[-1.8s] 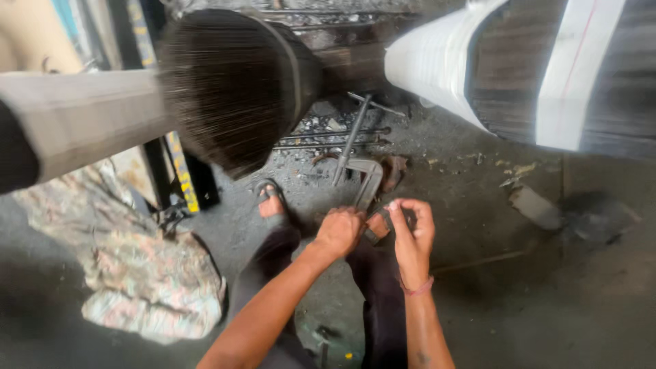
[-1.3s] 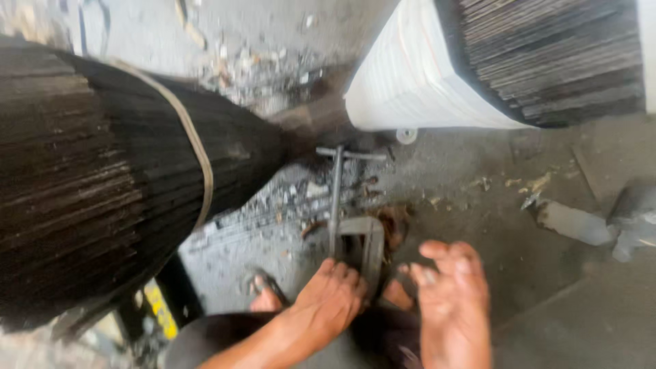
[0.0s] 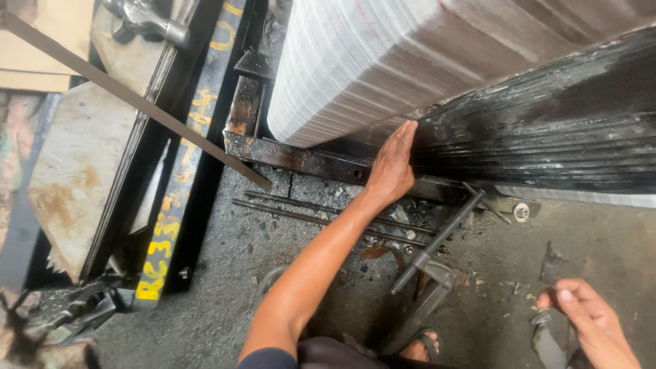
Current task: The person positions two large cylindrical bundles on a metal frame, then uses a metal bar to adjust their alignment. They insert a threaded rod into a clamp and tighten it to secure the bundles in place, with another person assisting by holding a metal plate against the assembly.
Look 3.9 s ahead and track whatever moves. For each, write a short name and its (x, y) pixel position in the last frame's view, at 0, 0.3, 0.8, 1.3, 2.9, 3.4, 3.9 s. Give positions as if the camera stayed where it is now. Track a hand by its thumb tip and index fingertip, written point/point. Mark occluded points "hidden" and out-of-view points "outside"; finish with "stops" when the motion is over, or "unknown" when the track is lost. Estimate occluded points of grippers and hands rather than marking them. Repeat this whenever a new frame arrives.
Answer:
left hand: (399, 162)/(413, 120) (409, 144)/(433, 103) (481, 172)/(502, 134) (465, 197)/(502, 175) (396, 224)/(402, 219) (352, 243)/(350, 239) (233, 155)/(218, 148)
right hand: (564, 293)/(549, 292) (557, 290)/(546, 290) (550, 311)/(546, 308) (544, 323)/(542, 318) (535, 337)/(533, 330) unknown

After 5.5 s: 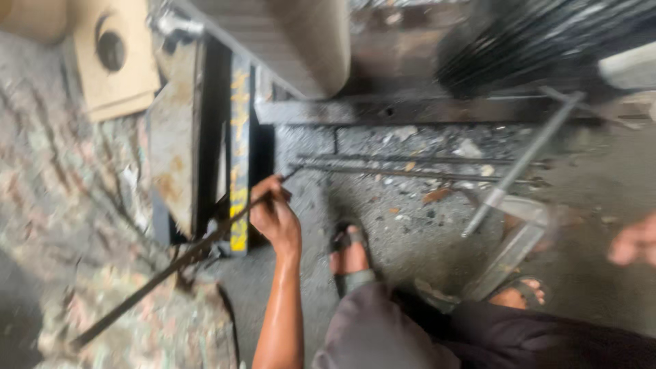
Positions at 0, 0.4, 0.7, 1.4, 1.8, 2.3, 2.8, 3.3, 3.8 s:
long flat metal strip: (193, 252) (603, 214) outside outside outside outside outside outside hidden
left hand: (277, 184)/(279, 181) (404, 197)/(418, 188) (497, 214)/(519, 194) (482, 226)/(482, 219) (485, 220)/(483, 211) (498, 191)/(491, 186) (479, 48)/(479, 42) outside outside

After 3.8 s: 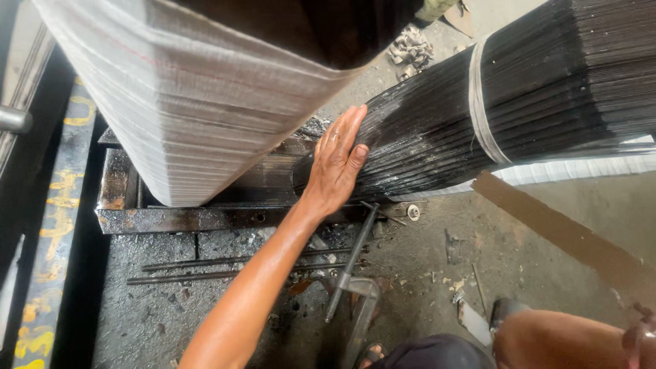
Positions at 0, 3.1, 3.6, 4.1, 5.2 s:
long flat metal strip: hidden (466, 213) (451, 205) (443, 195) (412, 185)
left hand: (362, 150)/(362, 108) (344, 213)/(343, 210) (332, 210)/(330, 196) (341, 216)/(333, 186) (331, 214)/(317, 186)

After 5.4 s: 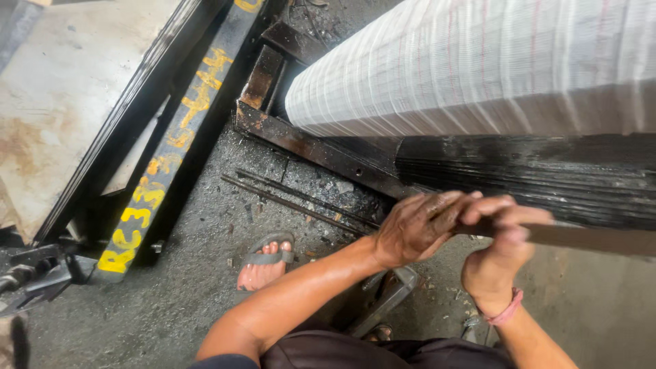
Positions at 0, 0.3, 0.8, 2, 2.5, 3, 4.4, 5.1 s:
long flat metal strip: (548, 234) (456, 192) (396, 196) (438, 191) (415, 198) (418, 196) (422, 217) (426, 209)
left hand: (457, 225)/(462, 188) (406, 219)/(418, 199) (372, 207)/(385, 194) (433, 201)/(468, 178) (419, 203)/(455, 189) (409, 199)/(462, 188) (422, 218)/(461, 201) (423, 214)/(464, 198)
right hand: (509, 227)/(499, 219) (453, 245)/(481, 218) (429, 264)/(441, 248) (427, 266)/(435, 250) (428, 265)/(435, 250) (429, 265)/(437, 250) (436, 264)/(445, 249) (437, 261)/(448, 247)

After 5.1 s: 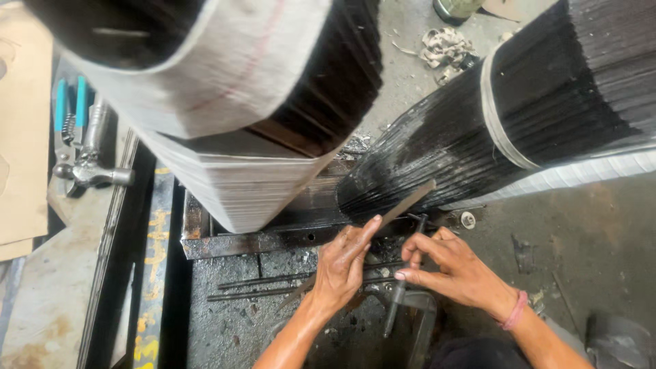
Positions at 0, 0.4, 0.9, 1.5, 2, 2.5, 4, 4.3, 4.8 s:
long flat metal strip: (359, 242) (397, 154) (328, 245) (347, 250) (428, 290) (425, 322) (411, 282) (428, 275) (433, 284)
left hand: (364, 245)/(378, 218) (369, 182)/(386, 148) (349, 204)/(359, 171) (330, 218)/(336, 201) (313, 190)/(322, 175) (330, 170)/(327, 161) (391, 99)/(399, 93) (386, 114)/(399, 98) (306, 175)/(302, 170)
right hand: (401, 279)/(408, 260) (405, 281)/(409, 260) (404, 283)/(409, 263) (392, 288)/(391, 250) (447, 317)/(450, 310) (434, 356)/(434, 349) (402, 261)/(410, 262) (411, 251)/(414, 238) (415, 264)/(424, 259)

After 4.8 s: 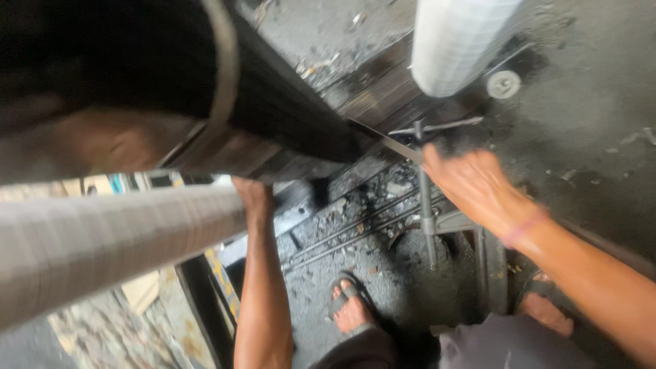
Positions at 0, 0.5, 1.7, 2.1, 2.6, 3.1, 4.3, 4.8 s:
long flat metal strip: (472, 187) (489, 226) (460, 164) (419, 106) (435, 154) (458, 168) hidden hidden
left hand: (258, 152)/(260, 145) (280, 179)/(283, 170) (249, 161)/(263, 138) (221, 117)/(220, 108) (202, 93)/(231, 84) (165, 53)/outside (248, 75)/(283, 62) (281, 87)/(301, 77)
right hand: (438, 172)/(448, 160) (458, 209)/(475, 206) (442, 162)/(454, 154) (412, 113)/(426, 100) (426, 158)/(439, 144) (450, 174)/(461, 162) unknown

